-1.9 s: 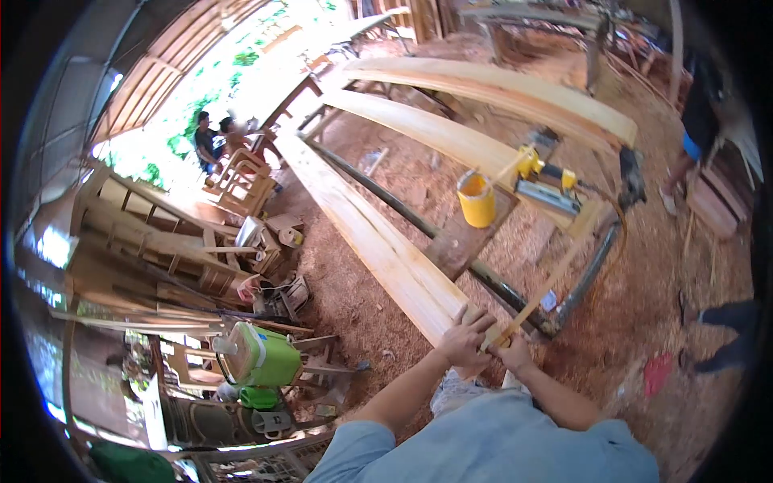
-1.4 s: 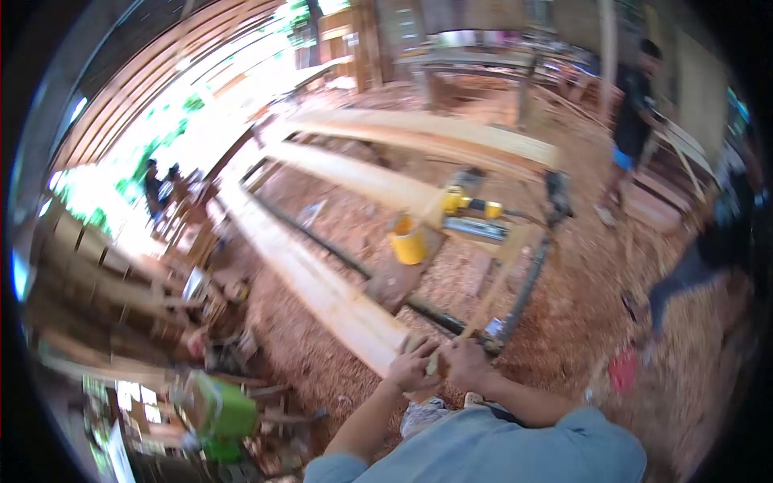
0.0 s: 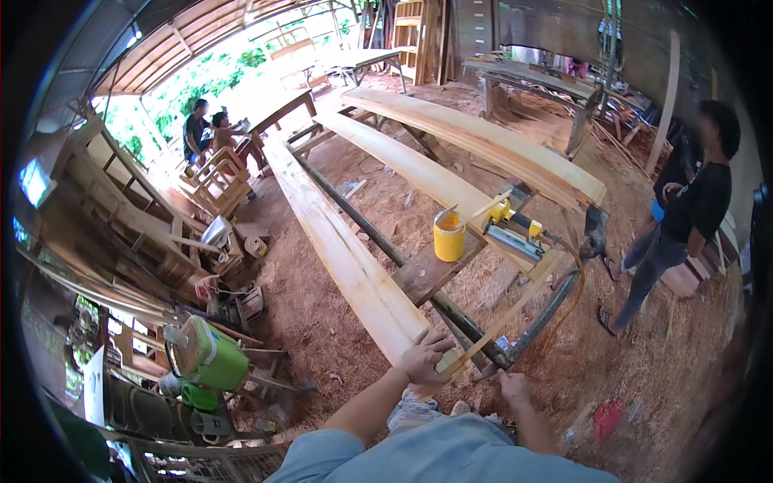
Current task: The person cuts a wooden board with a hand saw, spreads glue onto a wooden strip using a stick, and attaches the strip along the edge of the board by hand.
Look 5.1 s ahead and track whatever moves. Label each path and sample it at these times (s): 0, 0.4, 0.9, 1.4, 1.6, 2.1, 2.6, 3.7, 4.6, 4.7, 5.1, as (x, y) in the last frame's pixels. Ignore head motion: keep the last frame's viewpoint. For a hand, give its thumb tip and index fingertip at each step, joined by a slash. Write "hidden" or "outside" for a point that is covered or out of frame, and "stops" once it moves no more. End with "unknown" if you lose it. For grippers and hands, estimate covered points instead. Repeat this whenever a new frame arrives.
left hand: (446, 374)/(438, 360) (444, 373)/(444, 356) (446, 373)/(439, 360) (446, 373)/(443, 354) (445, 371)/(441, 357) (446, 372)/(448, 351) (446, 373)/(449, 348) (447, 375)/(437, 364) stops
right hand: (497, 370)/(502, 380) (452, 365)/(451, 366) (450, 365)/(456, 370) (451, 364)/(459, 363) (450, 363)/(458, 366) (450, 363)/(462, 363) (450, 363)/(460, 363) (453, 368)/(461, 374) (452, 361)/(462, 359) (451, 360)/(460, 359) (447, 363)/(453, 364)

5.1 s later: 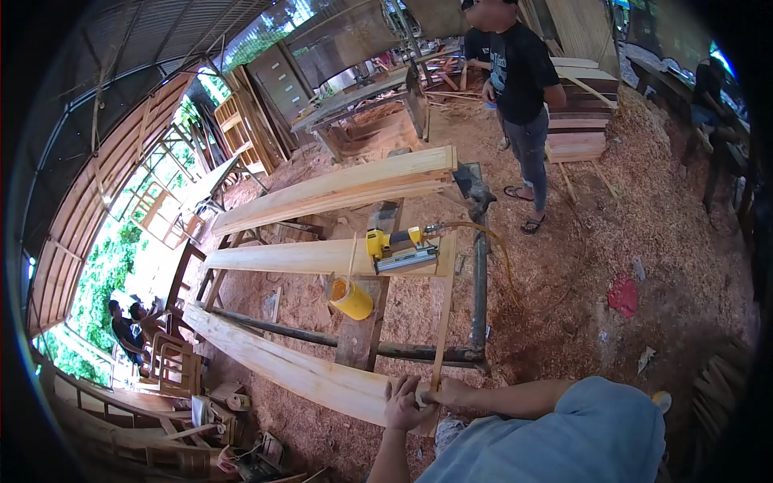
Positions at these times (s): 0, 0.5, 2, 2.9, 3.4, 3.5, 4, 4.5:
right hand: (423, 395)/(433, 391) (425, 392)/(433, 388) (440, 371)/(447, 370) (460, 376)/(463, 382) (461, 382)/(460, 382) (455, 379)/(460, 381) (426, 394)/(434, 385) (428, 393)/(436, 382)

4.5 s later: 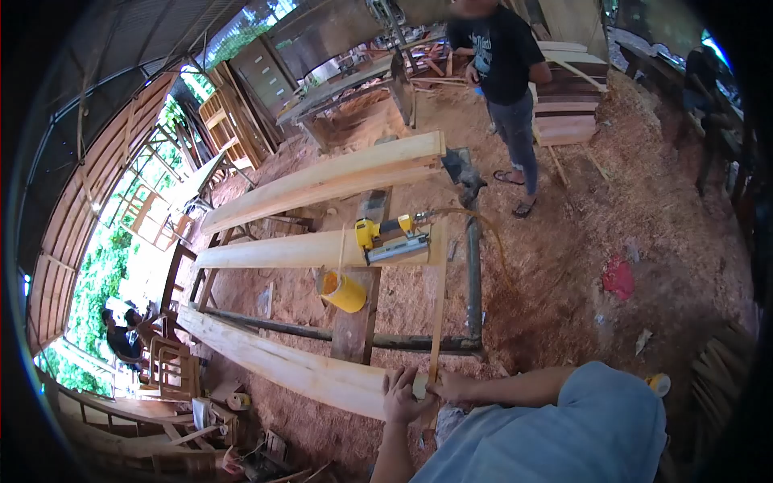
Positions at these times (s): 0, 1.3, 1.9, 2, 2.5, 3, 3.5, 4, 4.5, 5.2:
left hand: (431, 392)/(416, 382) (432, 391)/(417, 382) (432, 390)/(416, 371) (433, 392)/(416, 374) (431, 395)/(416, 394) (428, 387)/(422, 370) (436, 390)/(429, 371) (430, 404)/(425, 383) (427, 432)/(422, 414) (433, 402)/(416, 395)
right hand: (426, 384)/(433, 372) (422, 377)/(432, 379) (429, 365)/(435, 371) (436, 358)/(439, 363) (434, 383)/(442, 373) stops

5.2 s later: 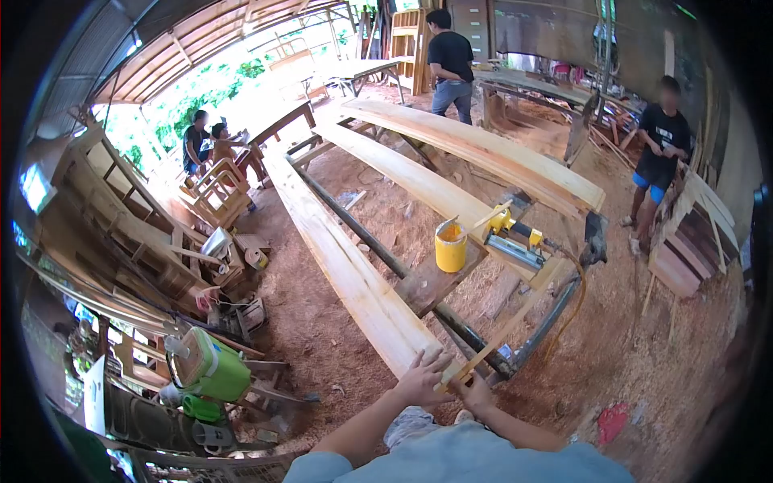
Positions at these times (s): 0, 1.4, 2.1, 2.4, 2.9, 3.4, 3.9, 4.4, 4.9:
left hand: (446, 391)/(437, 375) (450, 386)/(455, 357) (450, 385)/(454, 362) (450, 383)/(455, 362) (448, 384)/(455, 359) (448, 384)/(452, 364) (448, 384)/(450, 368) (449, 385)/(451, 371) (431, 405)/(427, 399)
right hand: (450, 378)/(459, 374) (452, 377)/(459, 378) (466, 358)/(466, 364) (461, 367)/(468, 364) (466, 361)/(466, 365) (449, 372)/(456, 367) (452, 375)/(452, 380) (451, 373)/(450, 380) (451, 380)/(453, 387)

